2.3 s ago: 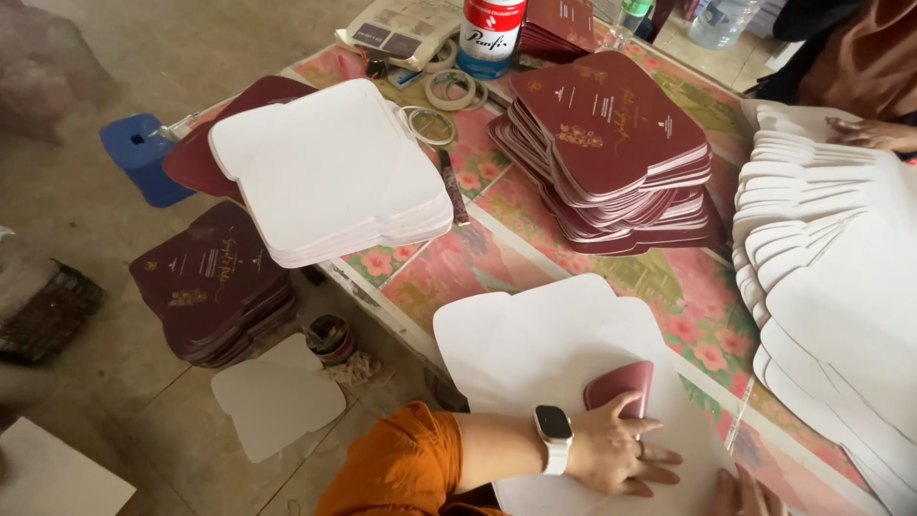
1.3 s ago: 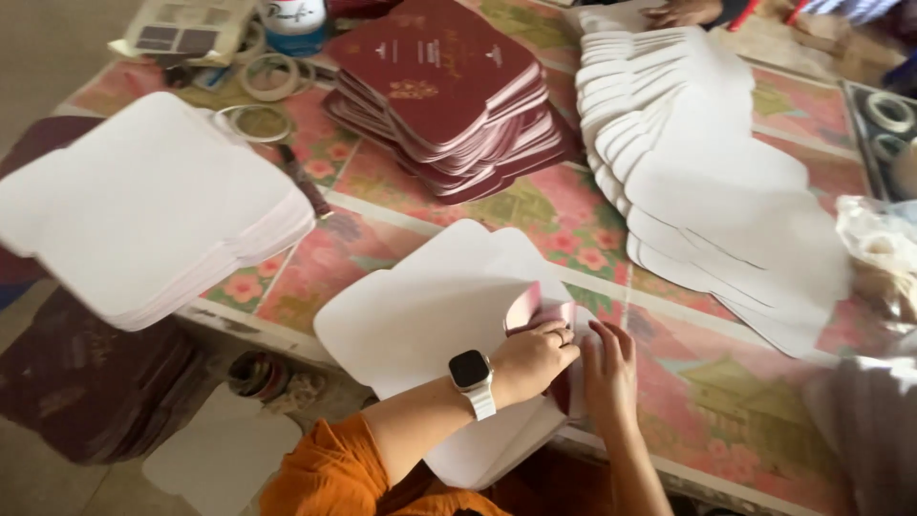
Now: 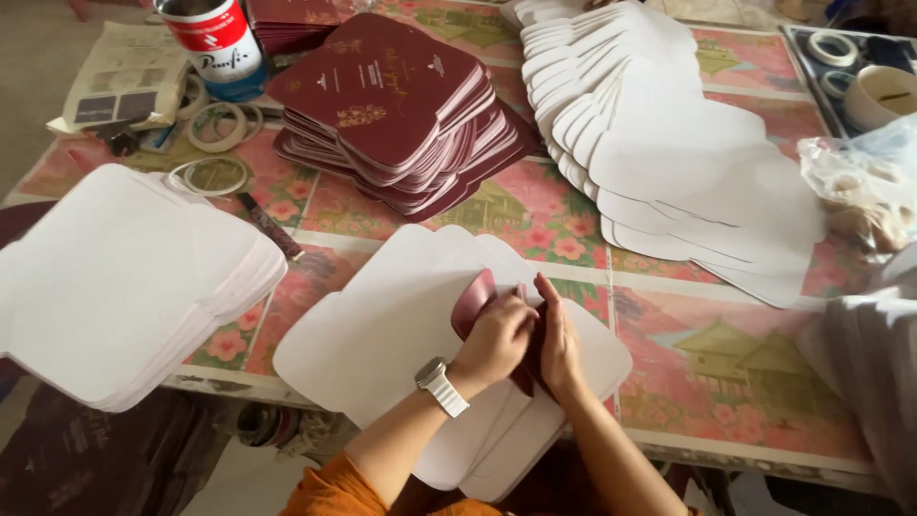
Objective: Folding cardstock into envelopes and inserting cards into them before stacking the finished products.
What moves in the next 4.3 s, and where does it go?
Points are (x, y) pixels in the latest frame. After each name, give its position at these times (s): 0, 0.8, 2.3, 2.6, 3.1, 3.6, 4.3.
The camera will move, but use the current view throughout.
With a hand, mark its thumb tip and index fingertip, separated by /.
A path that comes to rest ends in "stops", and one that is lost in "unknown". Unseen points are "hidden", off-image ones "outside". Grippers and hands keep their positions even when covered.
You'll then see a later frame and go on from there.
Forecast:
batch of white and maroon envelope blanks: (415, 337) (418, 340) (389, 326) (405, 307) (403, 304) (417, 311) (421, 328)
left hand: (536, 317)/(540, 316) (573, 393)/(589, 361) (549, 375)/(561, 356) (563, 385)/(588, 355) (547, 377)/(547, 378) (446, 338)/(435, 295) (539, 381)/(548, 334)
right hand: (557, 302)/(540, 276) (608, 333)/(619, 313) (583, 340)/(607, 315) (590, 334)/(606, 311) (560, 295)/(555, 275) (589, 363)/(571, 346) (538, 395)/(570, 349)

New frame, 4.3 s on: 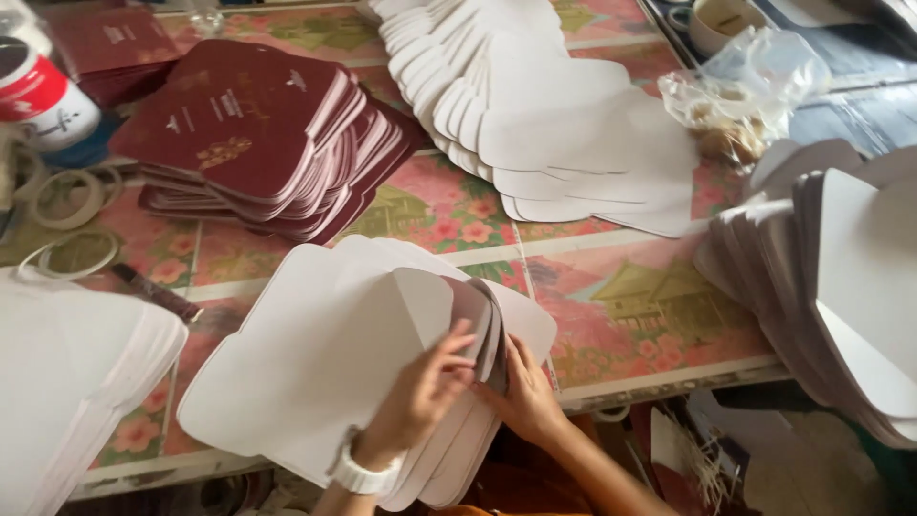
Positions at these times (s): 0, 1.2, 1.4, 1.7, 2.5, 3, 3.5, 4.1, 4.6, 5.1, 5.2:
batch of white and maroon envelope blanks: (337, 358) (393, 329) (406, 325) (403, 327) (398, 307) (7, 393) (67, 402) stops
batch of white and maroon envelope blanks: hidden (437, 428) (437, 428) (437, 428) (437, 428) (437, 428) (410, 373) (398, 354) (406, 340) (410, 346) (409, 350)
right hand: (479, 385)/(498, 332) (514, 332)/(532, 294) (532, 308)/(534, 292) (515, 329)/(523, 324) (494, 330)/(500, 298) (536, 334)/(535, 314) (524, 329)/(544, 302) (544, 296)/(545, 290) (459, 297)/(458, 272) (522, 327)/(538, 298) (525, 329)/(542, 303)

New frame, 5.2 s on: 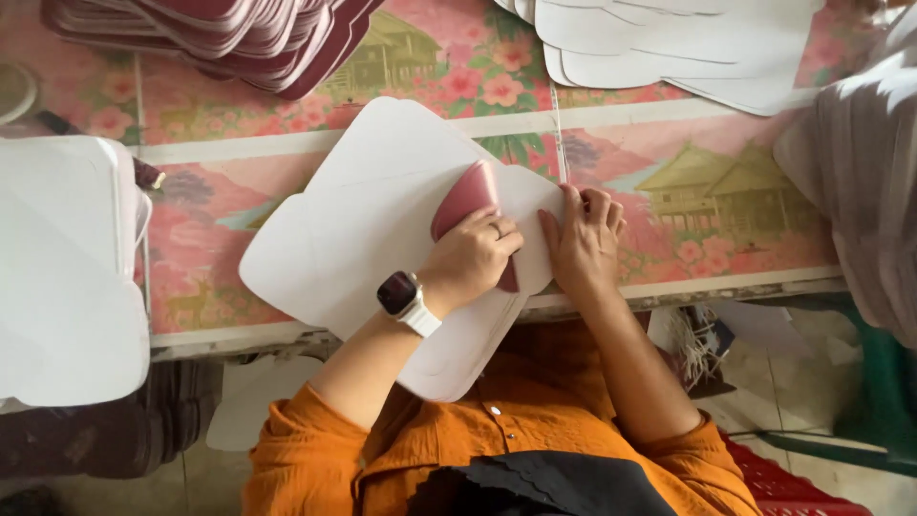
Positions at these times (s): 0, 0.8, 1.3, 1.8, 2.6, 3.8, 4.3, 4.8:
batch of white and maroon envelope blanks: (401, 247) (347, 271) (367, 267) (353, 271) (332, 301) (312, 241) (321, 273) (396, 276)
left hand: (507, 247)/(516, 246) (497, 271)/(504, 251) (515, 243)/(527, 239) (518, 274)/(530, 239) (481, 232)/(496, 219) (508, 269)/(509, 257) (410, 262)/(406, 229) (243, 265)/(230, 244)
right hand: (540, 219)/(565, 189) (489, 177)/(475, 167) (535, 227)/(560, 183) (550, 210)/(567, 183) (497, 188)/(484, 167) (518, 162)/(512, 137) (590, 229)/(566, 224) (538, 262)/(560, 225)

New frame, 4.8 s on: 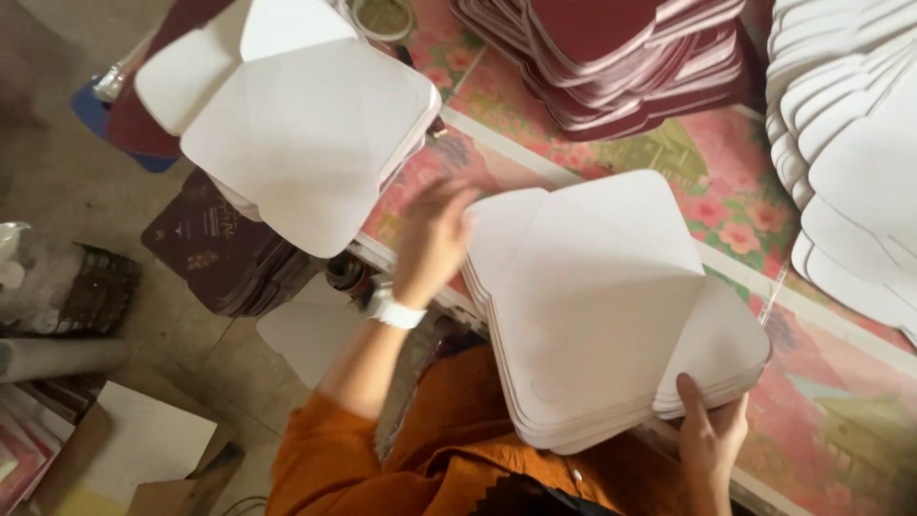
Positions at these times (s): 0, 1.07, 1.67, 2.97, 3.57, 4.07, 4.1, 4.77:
batch of white and maroon envelope blanks: (294, 126) hidden (613, 292) (660, 307) (644, 304) (683, 325) (682, 325) (601, 295)
batch of white and maroon envelope blanks: (602, 308) (611, 364) (572, 431) hidden hidden hidden hidden hidden
right hand: (687, 382)/(723, 366) (727, 370)/(760, 349) (734, 336)/(775, 327) (720, 366)/(761, 344) (807, 360)/(902, 345) (904, 428)/outside (898, 428)/outside (732, 342)/(753, 333)

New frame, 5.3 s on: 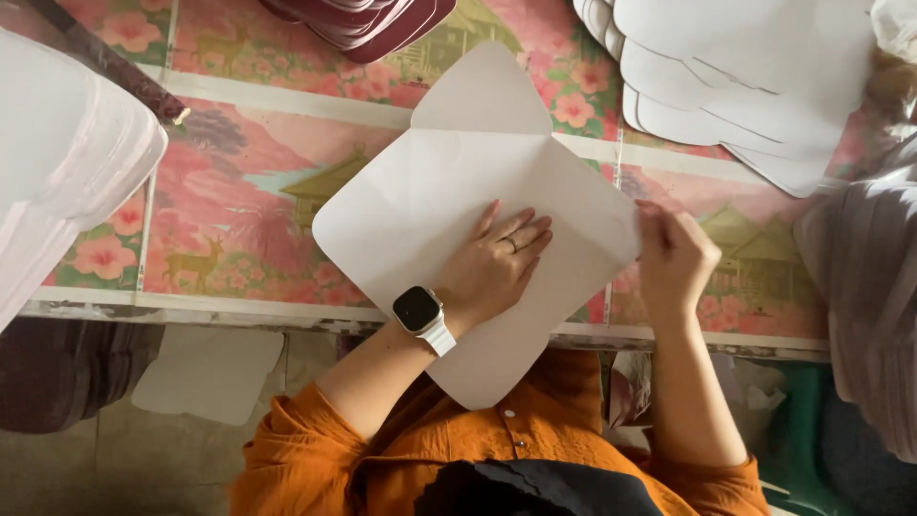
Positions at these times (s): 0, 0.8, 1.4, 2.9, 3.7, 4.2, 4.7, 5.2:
batch of white and maroon envelope blanks: (473, 229) (451, 225) (429, 228) (405, 234) (466, 241) (775, 146) (751, 154) (751, 154)
batch of white and maroon envelope blanks: hidden (594, 235) (594, 235) (594, 235) (594, 235) (594, 235) (474, 238) (472, 238)
left hand: (536, 260)/(550, 237) (568, 248)/(555, 179) (534, 263)/(547, 230) (479, 235)/(507, 209) (622, 324)/(595, 243) (494, 244)/(497, 223) (552, 294)/(577, 253) (536, 263)/(552, 243)
right hand: (647, 209)/(643, 202) (542, 202)/(550, 160) (633, 197)/(632, 181) (607, 184)/(605, 144) (531, 312)/(571, 257) (896, 223)/outside (615, 228)/(639, 211) (608, 177)/(596, 140)

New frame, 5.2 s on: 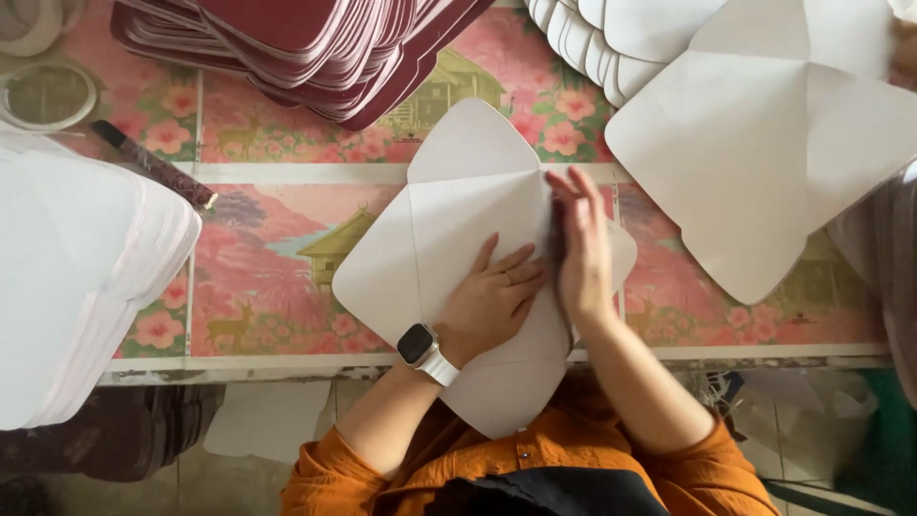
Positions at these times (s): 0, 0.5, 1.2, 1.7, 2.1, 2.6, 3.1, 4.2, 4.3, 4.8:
batch of white and maroon envelope blanks: (473, 269) (473, 265) (452, 263) (448, 260) (438, 265) (434, 267) (443, 263) (454, 270) (488, 274) (732, 144)
left hand: (534, 289)/(548, 267) (572, 273)/(567, 224) (528, 291)/(546, 262) (533, 297)/(552, 262) (529, 287)/(540, 260) (578, 286)/(549, 210) (560, 292)/(561, 253) (524, 323)/(531, 274) (578, 343)/(590, 277) (514, 315)/(527, 286)
right hand: (580, 203)/(569, 166) (563, 233)/(563, 196) (623, 215)/(632, 217) (591, 242)/(615, 212) (593, 200)/(574, 167) (561, 234)/(565, 199) (603, 228)/(613, 213) (523, 339)/(565, 269) (551, 314)/(580, 259) (819, 209)/(885, 197)

